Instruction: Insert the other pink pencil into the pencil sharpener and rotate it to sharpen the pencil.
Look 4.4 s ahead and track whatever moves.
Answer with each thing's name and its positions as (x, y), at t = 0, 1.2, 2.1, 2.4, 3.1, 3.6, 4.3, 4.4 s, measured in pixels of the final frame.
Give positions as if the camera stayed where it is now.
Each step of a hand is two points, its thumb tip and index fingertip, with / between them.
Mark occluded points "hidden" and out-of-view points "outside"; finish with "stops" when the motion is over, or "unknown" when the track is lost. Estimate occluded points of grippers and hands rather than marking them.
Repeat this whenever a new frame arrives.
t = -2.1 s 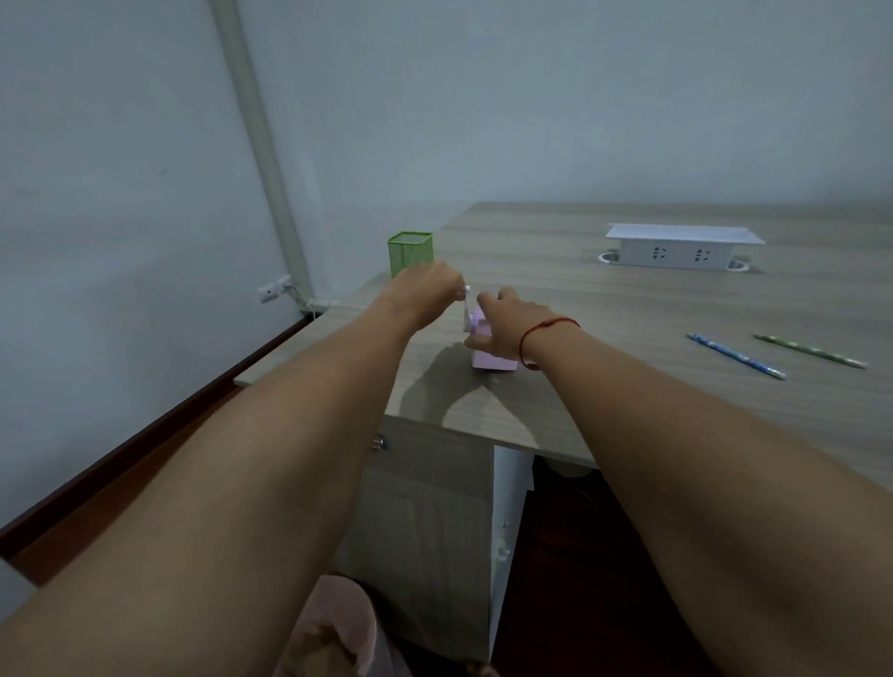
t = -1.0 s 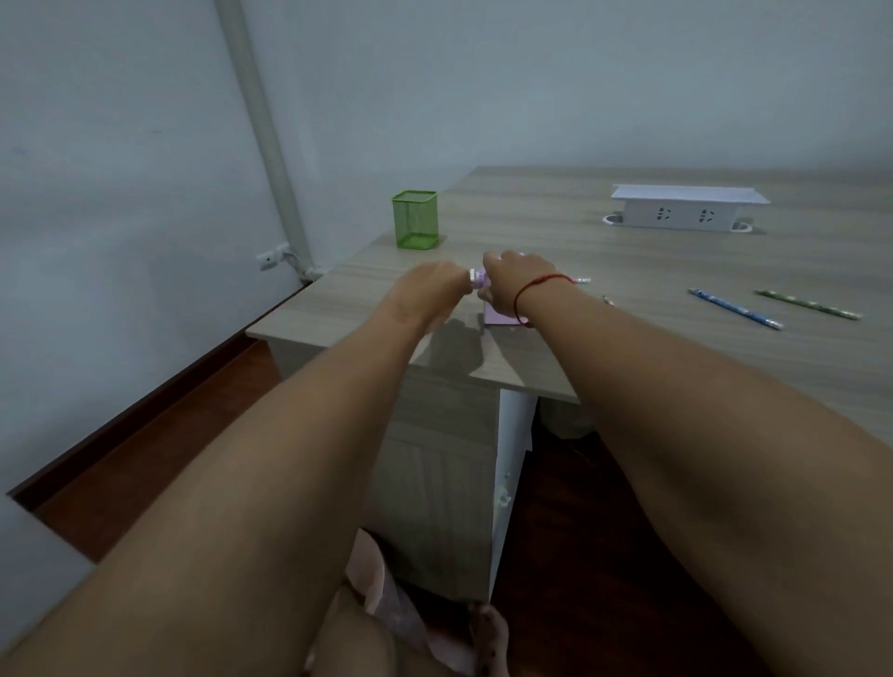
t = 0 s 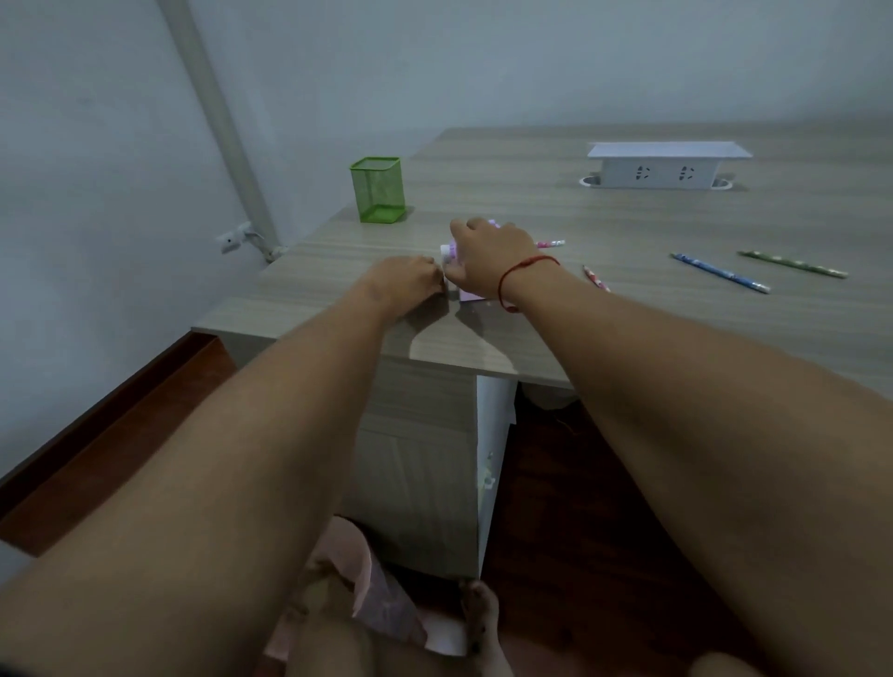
left hand: (440, 281)/(437, 278) (437, 282)/(430, 288) (420, 233)/(423, 241) (424, 216)/(427, 217) (439, 294)/(434, 294) (422, 216)/(425, 218) (441, 288)/(437, 290) (439, 281)/(432, 286)

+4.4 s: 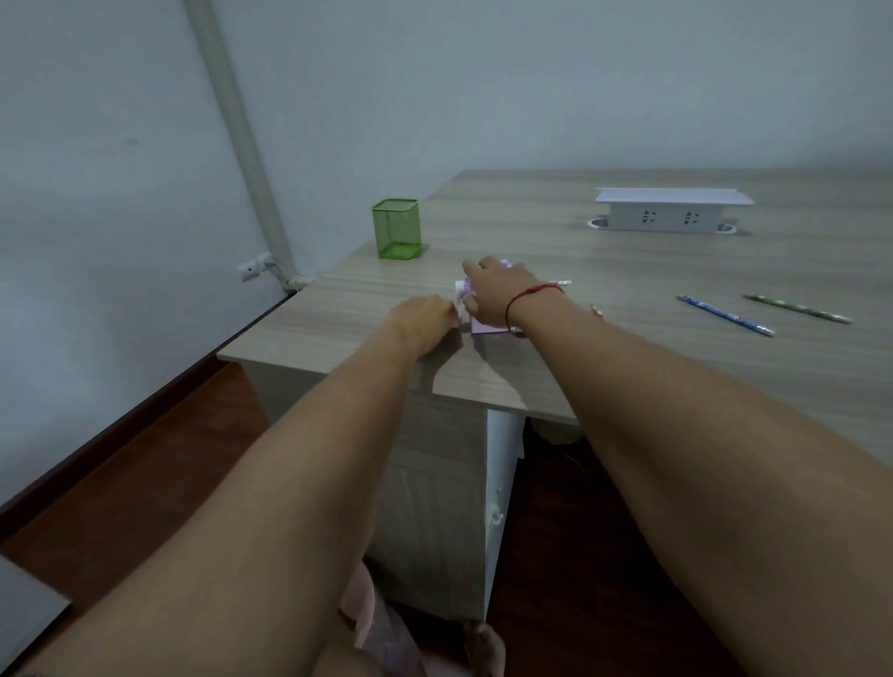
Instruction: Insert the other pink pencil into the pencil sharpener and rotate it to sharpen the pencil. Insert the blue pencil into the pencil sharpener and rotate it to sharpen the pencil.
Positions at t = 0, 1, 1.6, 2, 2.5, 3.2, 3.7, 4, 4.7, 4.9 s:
lilac crank pencil sharpener: (484, 304) (496, 301) (493, 300) (534, 307) (534, 307) (522, 310) (494, 326) (494, 326) (492, 326) (479, 324)
pink patterned pencil: (562, 283) hidden (587, 290) (597, 306) (607, 338) stops
blue patterned pencil: (726, 315) (726, 315) (726, 315) (726, 315) (726, 315) (602, 315) (547, 318) (530, 314) (514, 314) (526, 313)
left hand: (453, 316)/(446, 321) (480, 263)/(487, 274) (473, 268)/(476, 271) (513, 273)/(515, 275) (508, 273)/(512, 273) (500, 273)/(506, 282) (468, 285)/(478, 294) (469, 283)/(478, 295) (473, 283)/(476, 294) (437, 281)/(431, 267)
right hand: (466, 288)/(472, 272) (530, 285)/(523, 286) (614, 287)/(605, 289) (605, 299)/(615, 294) (631, 298)/(638, 300) (633, 313)/(622, 308) (570, 314)/(564, 314) (555, 305)/(544, 308) (533, 314)/(523, 302) (525, 309)/(492, 266)

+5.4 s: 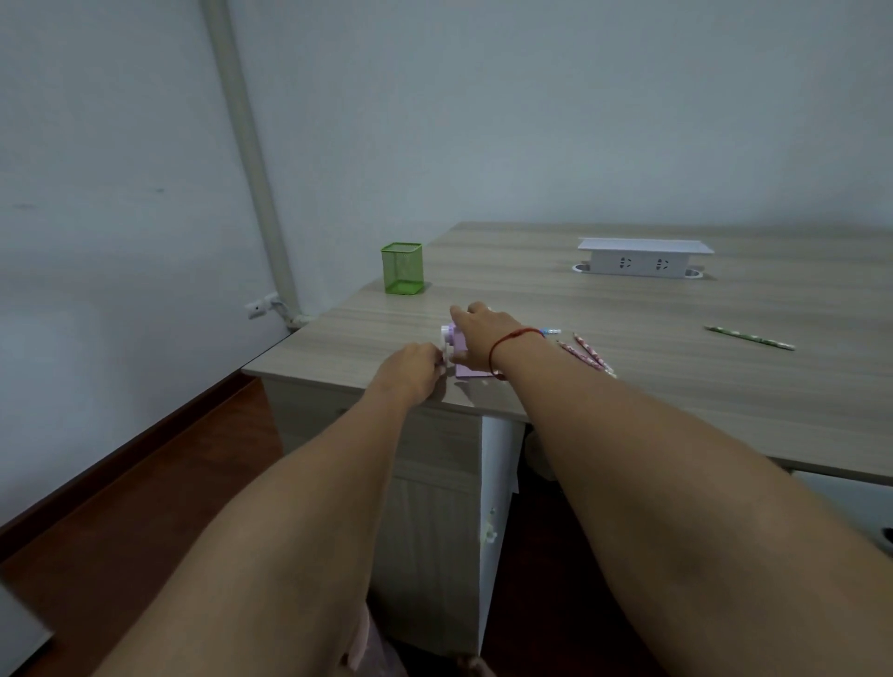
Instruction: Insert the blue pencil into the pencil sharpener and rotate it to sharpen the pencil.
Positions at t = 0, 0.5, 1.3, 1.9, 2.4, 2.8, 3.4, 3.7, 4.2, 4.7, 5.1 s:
left hand: (438, 362)/(438, 368) (440, 355)/(435, 354) (432, 328)/(437, 323) (429, 362)/(428, 364) (426, 333)/(431, 335) (427, 324)/(436, 321) (430, 319)/(432, 316) (439, 348)/(437, 341) (433, 366)/(430, 368) (427, 302)/(430, 301) (431, 313)/(431, 312)
right hand: (452, 348)/(457, 315) (450, 331)/(459, 321) (449, 326)/(461, 320) (452, 331)/(461, 322) (452, 334)/(457, 318) (454, 341)/(456, 314) (451, 322)/(460, 314) (459, 331)/(464, 323) (451, 329)/(458, 315) stops

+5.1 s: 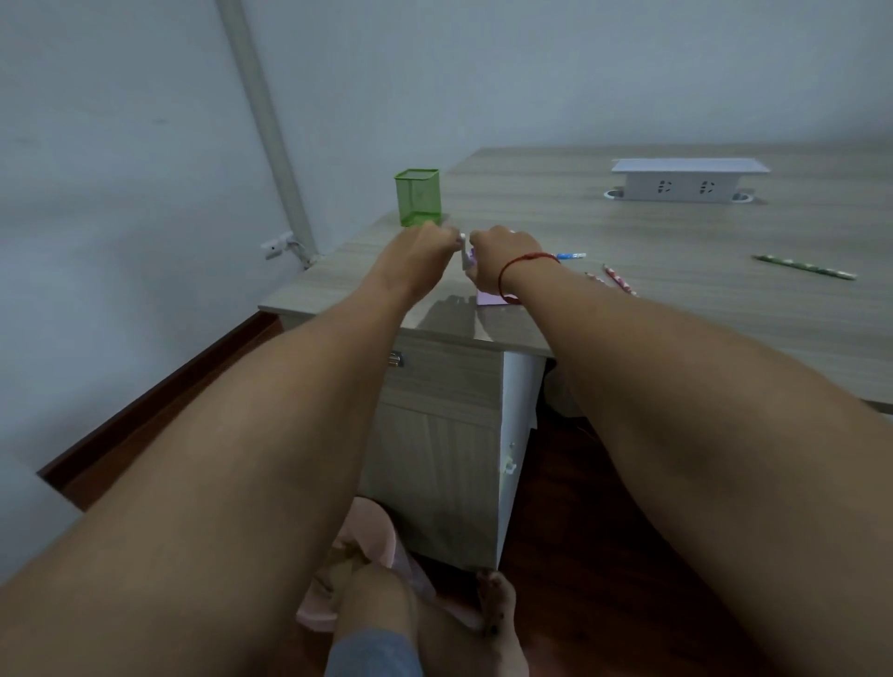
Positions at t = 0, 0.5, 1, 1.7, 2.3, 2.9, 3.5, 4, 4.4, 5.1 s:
left hand: (449, 242)/(449, 241) (453, 286)/(458, 275) (460, 289)/(454, 291) (446, 241)/(443, 248) (445, 238)/(444, 241) (455, 304)/(451, 305) (445, 238)/(453, 242) (444, 232)/(449, 229) (452, 281)/(454, 280) (457, 278)/(451, 284)

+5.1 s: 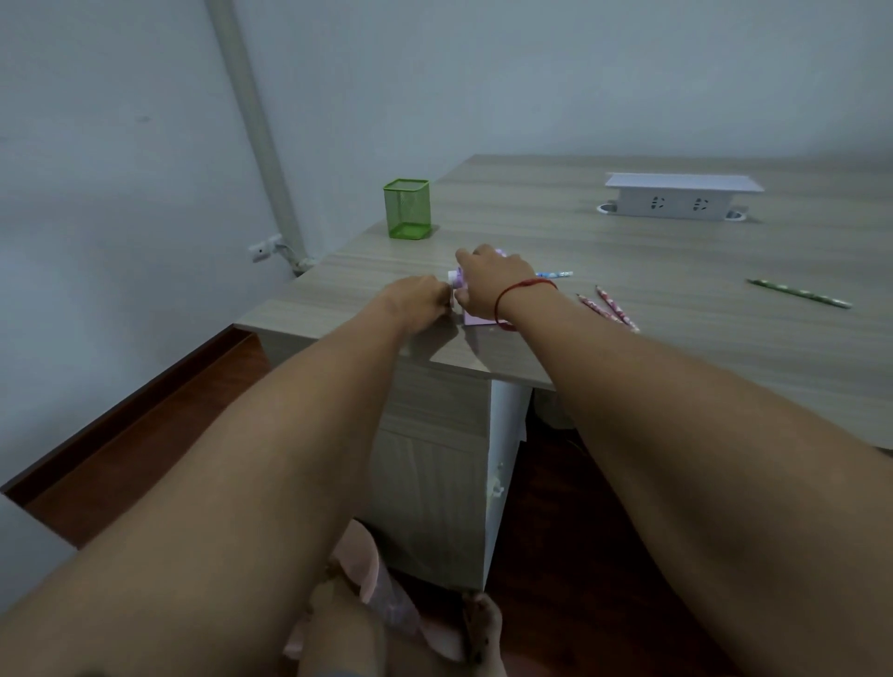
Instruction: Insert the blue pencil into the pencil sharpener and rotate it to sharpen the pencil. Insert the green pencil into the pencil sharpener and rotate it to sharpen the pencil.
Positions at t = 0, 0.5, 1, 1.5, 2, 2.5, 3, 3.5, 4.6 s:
lilac crank pencil sharpener: (476, 296) (475, 293) (476, 294) (477, 296) (475, 295) (483, 288) (486, 288) (498, 291) (530, 287)
blue patterned pencil: (553, 275) (553, 275) (553, 275) (553, 275) (553, 275) (543, 277) (533, 279) (525, 281) (649, 291)
left hand: (445, 299)/(439, 304) (423, 257)/(429, 264) (433, 248)/(435, 247) (429, 312)/(434, 313) (443, 291)/(433, 299) (440, 297)/(438, 301) (463, 234)/(467, 252) (487, 252)/(487, 266) (518, 246)/(520, 261)
right hand: (458, 278)/(464, 260) (464, 282)/(465, 256) (458, 279)/(467, 257) (459, 283)/(467, 260) (458, 284)/(464, 257) (480, 251)/(485, 223) (527, 270)/(517, 273) (545, 278)/(535, 281) (678, 289)/(665, 288)

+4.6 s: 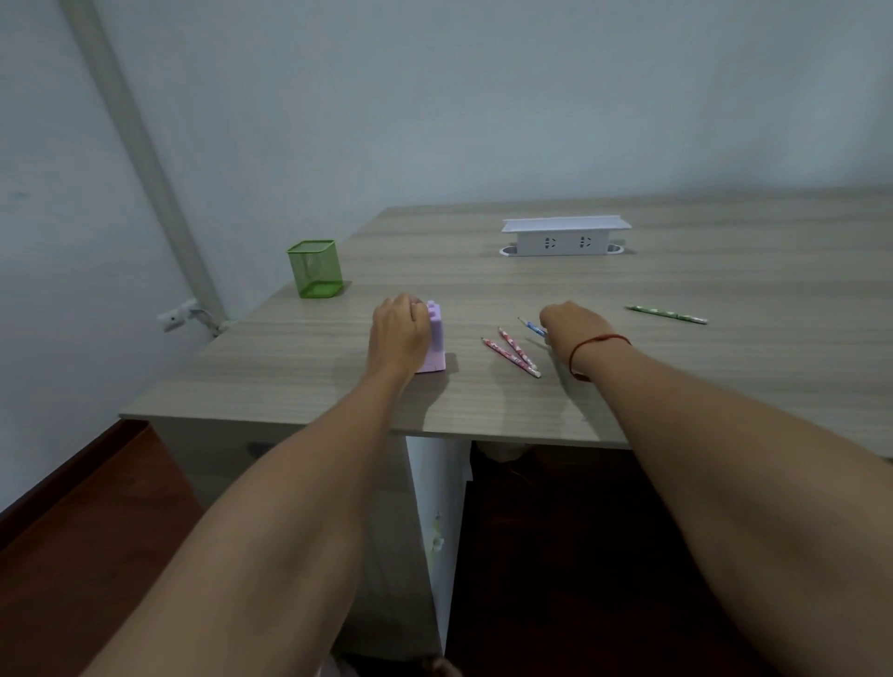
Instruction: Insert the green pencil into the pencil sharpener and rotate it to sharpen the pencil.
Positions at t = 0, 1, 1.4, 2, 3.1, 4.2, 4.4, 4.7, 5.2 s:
lilac crank pencil sharpener: (431, 338) (449, 330) (459, 323) (460, 323) (424, 352) (413, 351) (410, 354) stops
blue patterned pencil: (539, 329) (550, 348) (556, 353) stops
green patterned pencil: (667, 314) (667, 314) (669, 313) (635, 314) (458, 347) (418, 366) stops
left hand: (412, 302)/(420, 313) (430, 296)/(437, 308) (439, 292)/(443, 303) (445, 290)/(446, 305) (410, 314)/(421, 339) (369, 310)/(366, 290) (372, 370)/(381, 369) (373, 373)/(379, 377) (374, 363)/(370, 367)
right hand: (563, 324)/(554, 323) (574, 336)/(573, 332) (642, 316)/(644, 301) (653, 307)/(646, 300) (500, 324)/(489, 325) (447, 320)/(433, 299) (429, 352)/(407, 322) (399, 353)/(396, 321) (385, 345)/(393, 328)

